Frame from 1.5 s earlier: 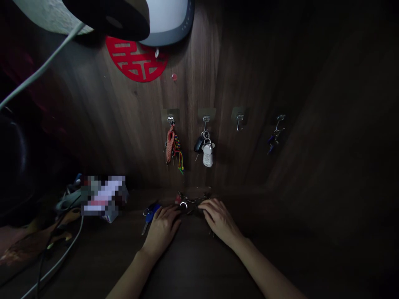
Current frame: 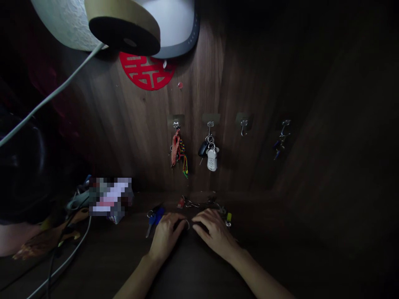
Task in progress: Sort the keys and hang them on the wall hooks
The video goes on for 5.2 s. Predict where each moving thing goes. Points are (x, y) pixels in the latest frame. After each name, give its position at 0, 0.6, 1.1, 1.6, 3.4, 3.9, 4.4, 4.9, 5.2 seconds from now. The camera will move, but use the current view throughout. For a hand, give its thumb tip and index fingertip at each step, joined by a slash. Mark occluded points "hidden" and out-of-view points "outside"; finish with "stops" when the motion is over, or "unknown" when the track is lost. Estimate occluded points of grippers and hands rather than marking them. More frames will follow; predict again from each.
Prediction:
key ring with red square tag: (186, 225) (195, 220) (200, 217) (219, 205) (282, 157) (269, 159) (276, 160) stops
left hand: (184, 221)/(187, 223) (197, 234)/(199, 225) (191, 222)/(191, 226) (192, 222)/(193, 223) (194, 222)/(195, 225) (196, 223)/(195, 226) (194, 226)/(194, 229) (188, 222)/(191, 225) (177, 217)/(181, 213)
right hand: (195, 226)/(192, 225) (198, 213)/(198, 221) (205, 205)/(205, 217) (225, 196)/(225, 202) (286, 142)/(290, 139) (273, 167)/(272, 163) (224, 189)/(220, 187) (195, 210)/(190, 205) (191, 213)/(188, 215)

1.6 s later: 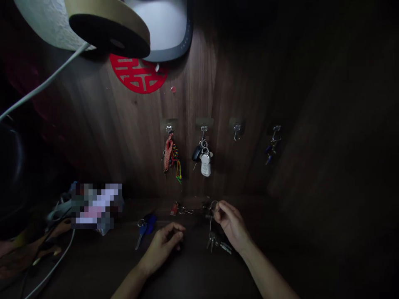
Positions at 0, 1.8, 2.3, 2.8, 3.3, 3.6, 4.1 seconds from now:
key ring with red square tag: (213, 212) (273, 161) (262, 164) (268, 165) stops
long key with red tag and rings: (180, 209) (180, 209) (180, 209) (180, 209) (180, 209) (175, 214) (174, 222)
left hand: (185, 232)/(185, 232) (187, 232)/(187, 234) (189, 233)/(188, 236) (186, 235)/(187, 238) (180, 232)/(183, 234) (168, 226)/(173, 221) (169, 233)/(173, 229)
right hand: (219, 203)/(218, 210) (277, 147)/(281, 144) (265, 172)/(264, 168) (218, 195)/(213, 193) (188, 217)/(183, 212) (184, 220)/(181, 223) (178, 225)/(172, 225)

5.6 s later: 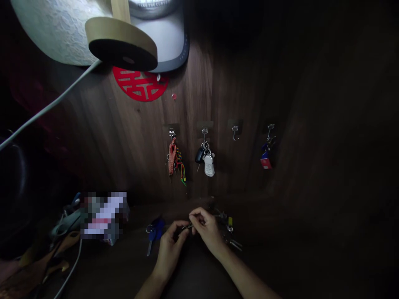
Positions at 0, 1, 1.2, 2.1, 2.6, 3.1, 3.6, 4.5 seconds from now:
long key with red tag and rings: (189, 226) (206, 207) (234, 188) (273, 156) (267, 161) (272, 162) stops
right hand: (190, 215)/(191, 218) (212, 200)/(209, 205) (241, 177)/(238, 181) (273, 140)/(277, 145) (273, 157)/(277, 158) (264, 184)/(265, 185) (241, 211)/(238, 211) (238, 225)/(231, 223)

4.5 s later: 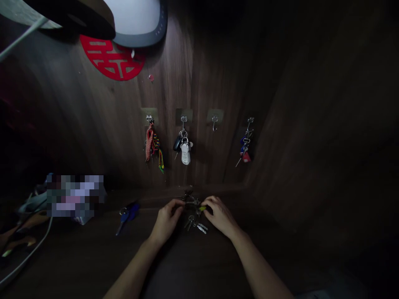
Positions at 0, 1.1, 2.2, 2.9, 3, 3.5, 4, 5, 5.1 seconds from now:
key with yellow tag: (203, 208) (191, 204) (192, 203) (222, 172) (221, 161) (214, 137) (211, 138) stops
left hand: (182, 209)/(185, 207) (184, 205)/(183, 211) (191, 214)/(189, 204) (193, 215)/(192, 214) (193, 214)/(192, 214) (191, 213)/(190, 213) (191, 213)/(190, 213) (180, 206)/(179, 219) (175, 202)/(175, 214)
right hand: (206, 210)/(200, 208) (194, 201)/(191, 204) (195, 201)/(196, 204) (223, 166)/(225, 166) (223, 154)/(225, 154) (214, 130)/(216, 129) (213, 144)/(216, 141) (202, 199)/(199, 200) (202, 200)/(198, 201)

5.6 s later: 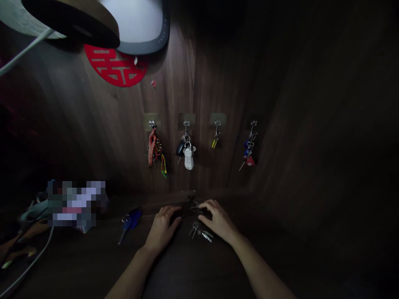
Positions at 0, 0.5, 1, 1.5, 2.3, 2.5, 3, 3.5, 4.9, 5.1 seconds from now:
small dark key on ring: hidden hidden (184, 215) (185, 207) (186, 216) (186, 220) (198, 210) (215, 165) (218, 140) (218, 140)
left hand: (179, 218)/(182, 211) (179, 219)/(181, 220) (183, 211)/(179, 214) (181, 210)/(182, 207) (184, 210)/(186, 214) (186, 212)/(188, 218) (184, 208)/(185, 212) (185, 208)/(186, 213) stops
right hand: (202, 216)/(198, 210) (198, 214)/(194, 214) (191, 219)/(188, 212) (192, 209)/(192, 215) (192, 207)/(190, 208) (190, 211)/(187, 208) (196, 205)/(197, 208) (217, 161)/(217, 164) (211, 182)/(210, 183) (206, 194)/(205, 195)

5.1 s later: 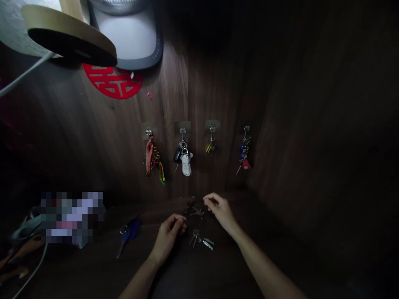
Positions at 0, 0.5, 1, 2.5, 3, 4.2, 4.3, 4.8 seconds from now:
small bunch of metal keys: (198, 212) (198, 214) (190, 222) (187, 221) (187, 221) (189, 222) stops
left hand: (185, 218)/(186, 222) (183, 217)/(183, 221) (190, 229)/(190, 221) (188, 223)/(189, 219) (186, 220)/(188, 227) (184, 218)/(188, 222) (185, 218)/(188, 222) (188, 222)/(190, 224)
right hand: (205, 200)/(204, 201) (203, 219)/(201, 219) (189, 216)/(192, 220) (192, 215)/(193, 214) (192, 215)/(192, 215) (191, 215)/(190, 220) (191, 215)/(191, 219) (192, 215)/(193, 218)

